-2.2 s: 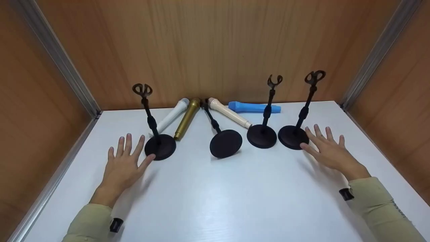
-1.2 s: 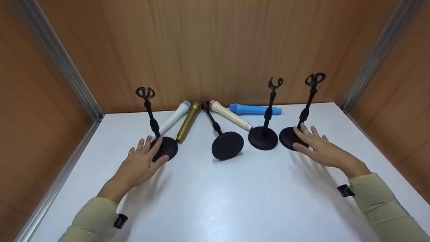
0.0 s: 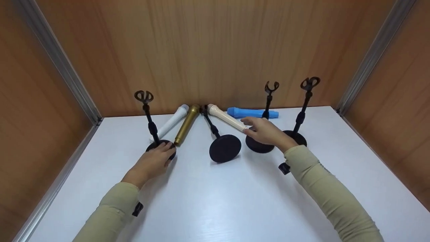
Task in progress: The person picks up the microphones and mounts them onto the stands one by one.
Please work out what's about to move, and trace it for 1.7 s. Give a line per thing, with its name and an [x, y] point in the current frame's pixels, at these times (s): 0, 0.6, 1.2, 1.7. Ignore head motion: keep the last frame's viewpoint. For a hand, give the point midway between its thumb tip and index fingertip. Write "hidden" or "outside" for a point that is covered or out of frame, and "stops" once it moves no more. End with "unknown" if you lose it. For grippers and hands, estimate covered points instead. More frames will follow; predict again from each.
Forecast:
right hand: [238, 126] [231, 122] stops

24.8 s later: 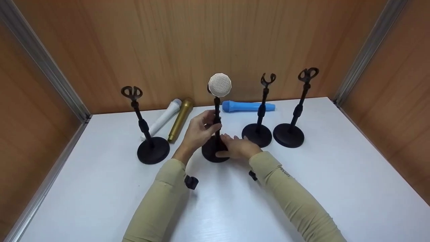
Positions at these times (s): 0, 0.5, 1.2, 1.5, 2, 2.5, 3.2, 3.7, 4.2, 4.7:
cream microphone: [219, 85] [219, 85] [219, 85] [219, 85] [219, 85] [219, 85] [219, 86] [216, 83] [210, 76] [203, 68]
black microphone stand: [217, 126] [217, 125] [217, 126] [217, 126] [217, 126] [217, 126] [217, 126] [215, 123] [211, 117] [206, 109]
left hand: [217, 120] [219, 124] [218, 123] [218, 124] [210, 140] [212, 149] [212, 149] [211, 147] [205, 140] [202, 133]

